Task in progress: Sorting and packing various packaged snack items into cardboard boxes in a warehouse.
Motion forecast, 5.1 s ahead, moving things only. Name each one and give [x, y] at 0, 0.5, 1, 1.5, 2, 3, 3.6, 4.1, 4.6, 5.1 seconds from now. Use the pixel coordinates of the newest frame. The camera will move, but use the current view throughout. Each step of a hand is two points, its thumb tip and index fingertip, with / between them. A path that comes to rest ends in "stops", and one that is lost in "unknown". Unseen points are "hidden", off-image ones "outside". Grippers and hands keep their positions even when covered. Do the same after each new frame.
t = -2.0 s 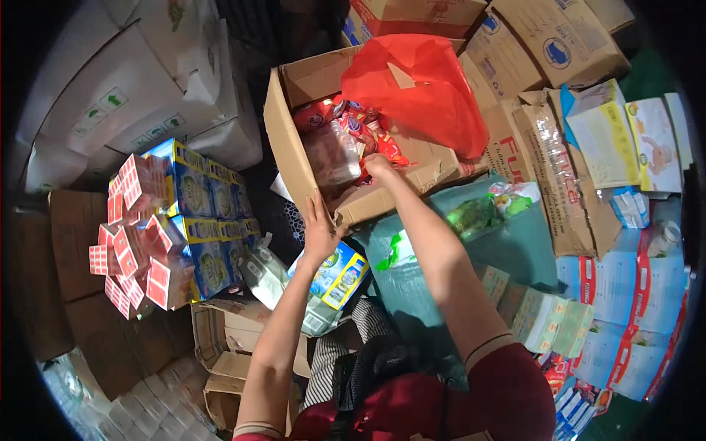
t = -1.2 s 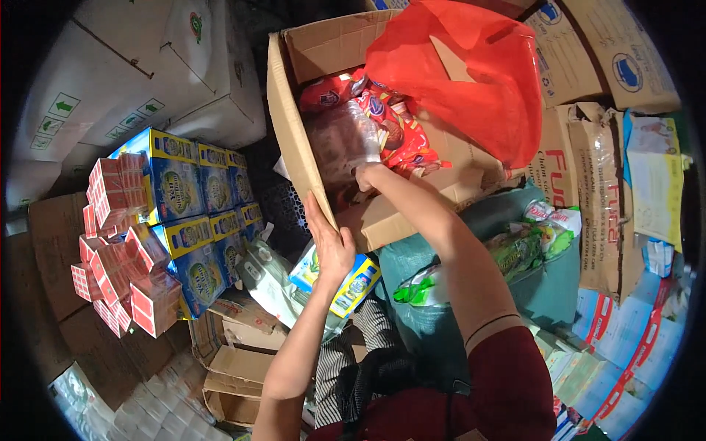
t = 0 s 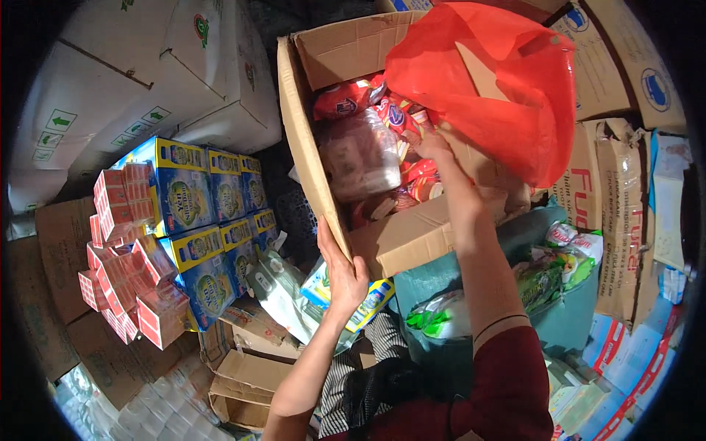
open cardboard box: [395, 146] [393, 146] [400, 146] [394, 147] [394, 146] [396, 152] [399, 151] [401, 150] [406, 142] [415, 152]
red Choco snack bag: [413, 138] [416, 155] [421, 163] [411, 162] [421, 158] [415, 135] [435, 148] [460, 189] stops
right hand: [404, 143]/[418, 129] [409, 172]/[422, 151] [434, 187]/[441, 186] [429, 185]/[434, 177] [439, 185]/[444, 180] [447, 147]/[456, 130] [396, 167]/[407, 150] [369, 199]/[376, 192] [376, 201]/[381, 194] [365, 151]/[388, 136]

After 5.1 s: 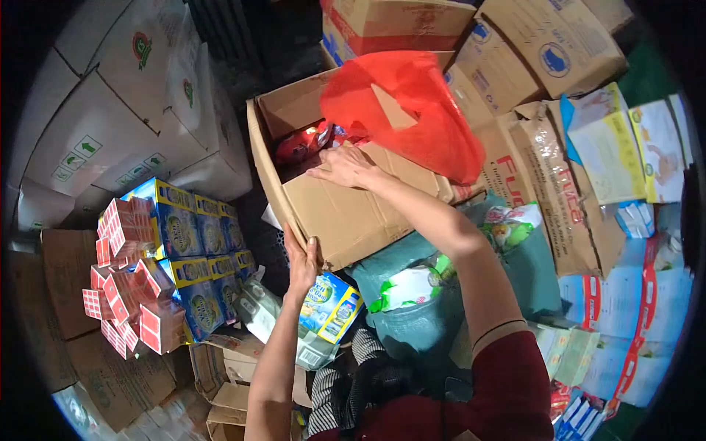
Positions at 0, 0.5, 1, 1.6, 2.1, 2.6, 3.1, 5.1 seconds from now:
open cardboard box: [347, 171] [350, 174] [362, 188] [361, 202] [354, 199] [353, 198] [333, 204] [348, 168]
red Choco snack bag: [347, 137] [347, 137] [347, 137] [347, 137] [366, 174] [368, 178] [348, 184] [231, 427]
red Choco snack bag: hidden hidden [392, 209] [392, 209] [392, 209] [392, 209] [365, 217] outside
left hand: [312, 240]/[285, 225] [314, 248]/[321, 241] [349, 294]/[352, 279] [362, 308]/[365, 286] [362, 284]/[357, 271] [369, 285]/[357, 262] [355, 291]/[342, 268] [195, 401]/[207, 366]
right hand: [311, 175]/[328, 164] [367, 215]/[374, 194] [425, 199]/[424, 176] [386, 176]/[385, 159] [388, 181]/[401, 168] [392, 187]/[400, 181] [378, 231]/[381, 229] outside

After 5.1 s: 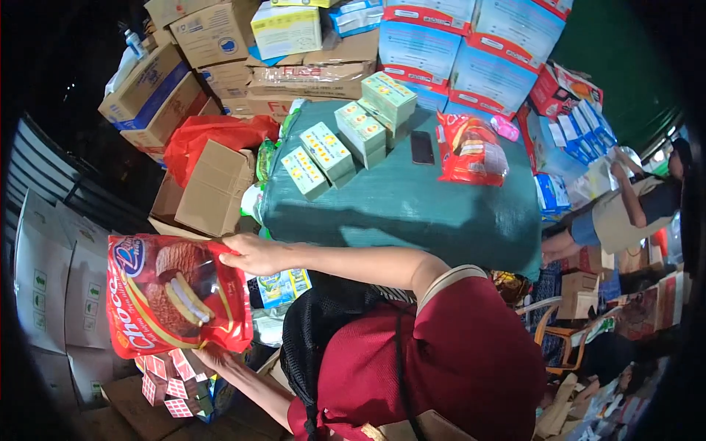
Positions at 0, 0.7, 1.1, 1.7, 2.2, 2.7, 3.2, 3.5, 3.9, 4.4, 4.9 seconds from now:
red Choco snack bag: [176, 293] [356, 94] [545, 114] [509, 173] [509, 170] [501, 165] [518, 186] stops
red Choco snack bag: [204, 342] [401, 188] [451, 110] [441, 121] [435, 127] [444, 126] [472, 108] [472, 121] [505, 125] [514, 154] [507, 147]
left hand: [191, 340]/[189, 315] [297, 160]/[267, 144] [388, 128]/[360, 107] [381, 143]/[352, 123] [380, 150]/[351, 131] [388, 147]/[364, 128] [406, 136]/[377, 121] [437, 160]/[393, 120] [439, 139]/[402, 114] [420, 164]/[415, 153] [416, 169]/[411, 158]
right hand: [220, 258]/[225, 257] [434, 129]/[423, 114] [555, 149]/[559, 139] [524, 196]/[529, 192] [528, 166]/[541, 169] [493, 157]/[511, 151] [469, 115]/[449, 102] [470, 140]/[459, 118] [528, 135]/[523, 126] [529, 155]/[526, 151] [495, 147]/[503, 126]

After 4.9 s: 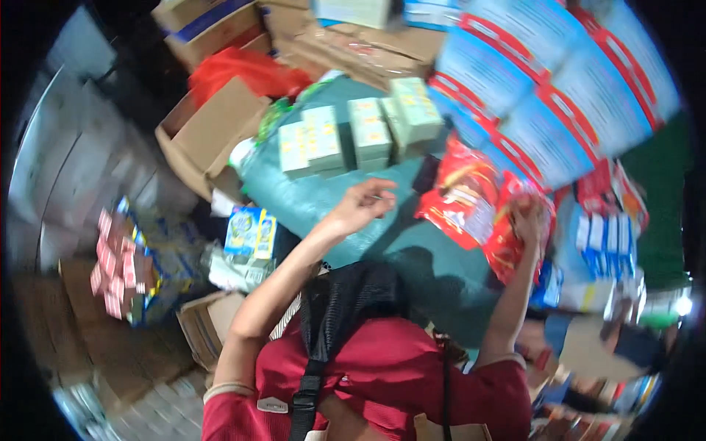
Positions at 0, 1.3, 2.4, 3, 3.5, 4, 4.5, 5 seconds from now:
open cardboard box: [210, 138] [193, 144] [216, 130] [223, 133] [220, 129] [231, 134] [235, 137] [229, 136]
red Choco snack bag: hidden hidden [230, 127] [230, 127] [230, 127] [246, 135] [249, 148] [239, 140]
red Choco snack bag: hidden hidden [228, 165] [246, 174] [216, 126] [207, 107] stops
left hand: [389, 203]/[393, 188] [184, 225]/[187, 221] [215, 156]/[214, 156] [255, 179]/[253, 172] [223, 149]/[222, 145] [260, 150]/[261, 145] [266, 156]/[272, 147] [239, 137]/[240, 136]
right hand: [508, 212]/[529, 194] [192, 174]/[189, 156] [235, 166]/[239, 163] [237, 150]/[239, 147] [236, 143]/[227, 118] [238, 151]/[241, 151] [241, 158]/[245, 158] [235, 150]/[238, 134]

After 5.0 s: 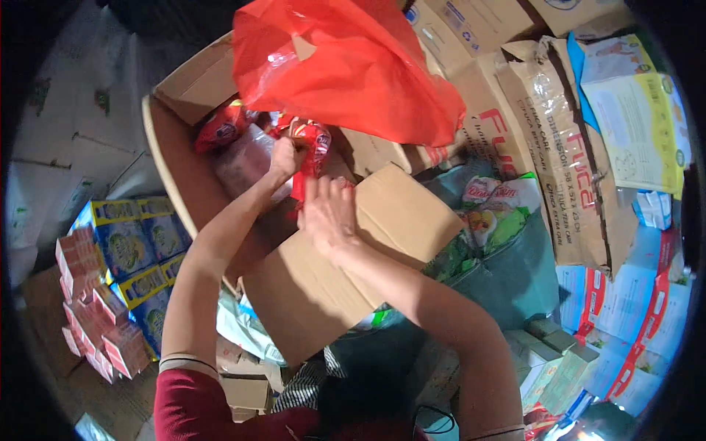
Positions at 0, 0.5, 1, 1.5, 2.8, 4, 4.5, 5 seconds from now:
open cardboard box: [303, 187] [310, 178] [307, 185] [308, 168] [314, 71] stops
red Choco snack bag: [307, 152] [304, 136] [328, 135] [319, 137] outside outside outside [540, 419]
red Choco snack bag: [296, 210] [296, 210] [304, 203] [308, 200] hidden outside outside outside
left hand: [309, 150]/[311, 146] [309, 137]/[316, 125] [314, 200]/[314, 200] [279, 209]/[279, 205] outside outside outside outside
right hand: [307, 213]/[321, 181] [333, 163]/[349, 125] [355, 162]/[363, 120] [349, 164]/[349, 124] outside outside outside [527, 430]/[538, 418]

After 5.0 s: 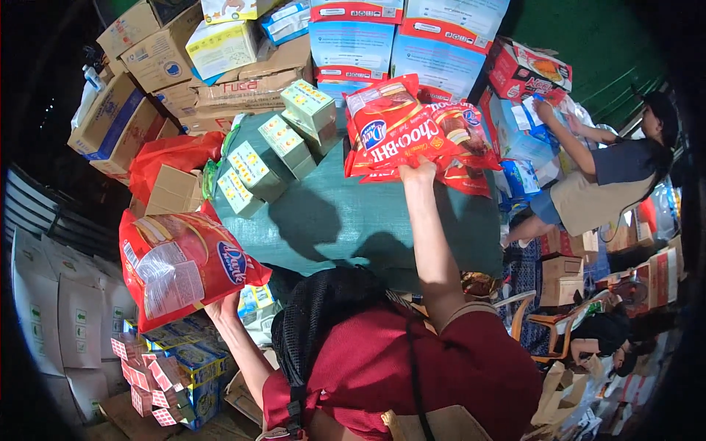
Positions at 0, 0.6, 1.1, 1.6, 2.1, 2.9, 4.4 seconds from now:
red Choco snack bag: [392, 130] [393, 126] [378, 126] [372, 127] [376, 130] [376, 130] [367, 127]
red Choco snack bag: [185, 265] [192, 252] [199, 242] [207, 208] [273, 147] [306, 102] [435, 114]
right hand: [426, 148]/[416, 135] [411, 139]/[411, 128] [379, 149]/[392, 139] [371, 152]/[386, 141] [413, 130]/[437, 119] [383, 101]/[353, 79] [474, 132]/[485, 124]

